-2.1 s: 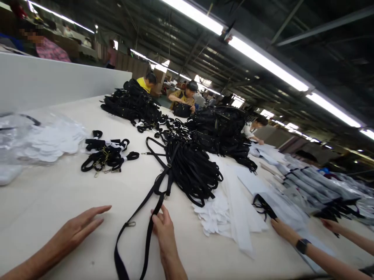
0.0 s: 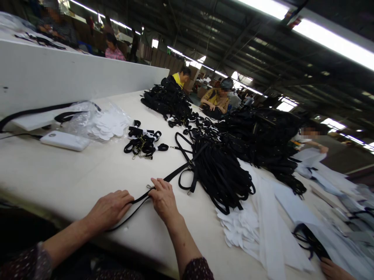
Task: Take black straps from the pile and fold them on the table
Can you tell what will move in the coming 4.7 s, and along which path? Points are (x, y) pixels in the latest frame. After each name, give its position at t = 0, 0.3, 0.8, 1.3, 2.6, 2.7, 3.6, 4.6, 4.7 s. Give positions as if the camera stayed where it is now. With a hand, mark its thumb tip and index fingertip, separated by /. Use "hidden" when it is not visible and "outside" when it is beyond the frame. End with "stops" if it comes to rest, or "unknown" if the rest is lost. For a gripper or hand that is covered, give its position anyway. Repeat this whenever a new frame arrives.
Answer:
black strap with metal clips: (141, 200) (137, 201) (146, 195) (143, 195) (152, 234) (154, 232) (166, 243) (153, 223) (154, 225)
left hand: (131, 203)/(134, 203) (125, 202)/(127, 205) (135, 202)/(142, 198) (133, 198)/(142, 189) (115, 205)/(121, 201) (113, 204)/(121, 201) (130, 211)/(135, 212) (134, 207)/(132, 215) (134, 207)/(133, 213)
right hand: (151, 194)/(149, 196) (148, 194)/(145, 185) (157, 193)/(152, 181) (156, 194)/(154, 194) (173, 251)/(174, 251) (179, 247)/(178, 249) (192, 246)/(193, 247) (175, 234)/(168, 219) (182, 236)/(175, 221)

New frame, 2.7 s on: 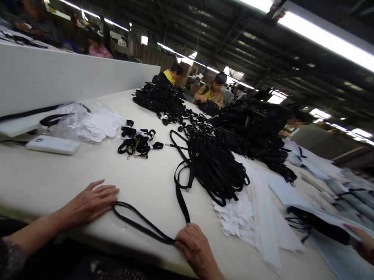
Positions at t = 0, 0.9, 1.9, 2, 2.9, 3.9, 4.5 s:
black strap with metal clips: (152, 229) (164, 238) (150, 220) (151, 222) (164, 218) (152, 205) (151, 206)
left hand: (108, 206)/(116, 202) (127, 211)/(132, 212) (130, 207)/(128, 214) (129, 207)/(129, 213) (129, 202)/(133, 205) (117, 189)/(123, 184) (144, 206)/(150, 200)
right hand: (177, 241)/(176, 243) (190, 238)/(191, 239) (173, 229)/(165, 215) (180, 230)/(173, 217) (200, 221)/(197, 216) (158, 205)/(154, 206) (157, 206)/(154, 206)

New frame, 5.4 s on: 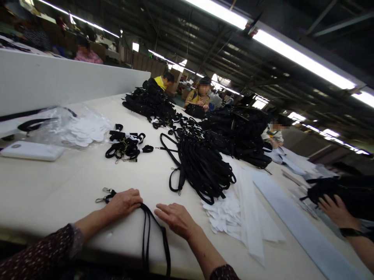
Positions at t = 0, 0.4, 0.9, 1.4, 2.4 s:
black strap with metal clips: (148, 218) (148, 220) (127, 216) (128, 215) (131, 206)
left hand: (140, 202)/(141, 205) (141, 202)/(142, 205) (131, 198)/(135, 202) (130, 201)/(135, 204) (118, 207)/(131, 199)
right hand: (162, 216)/(153, 216) (151, 225)/(145, 228) (143, 213)/(143, 209) (139, 211)/(141, 211) (141, 207)/(141, 208)

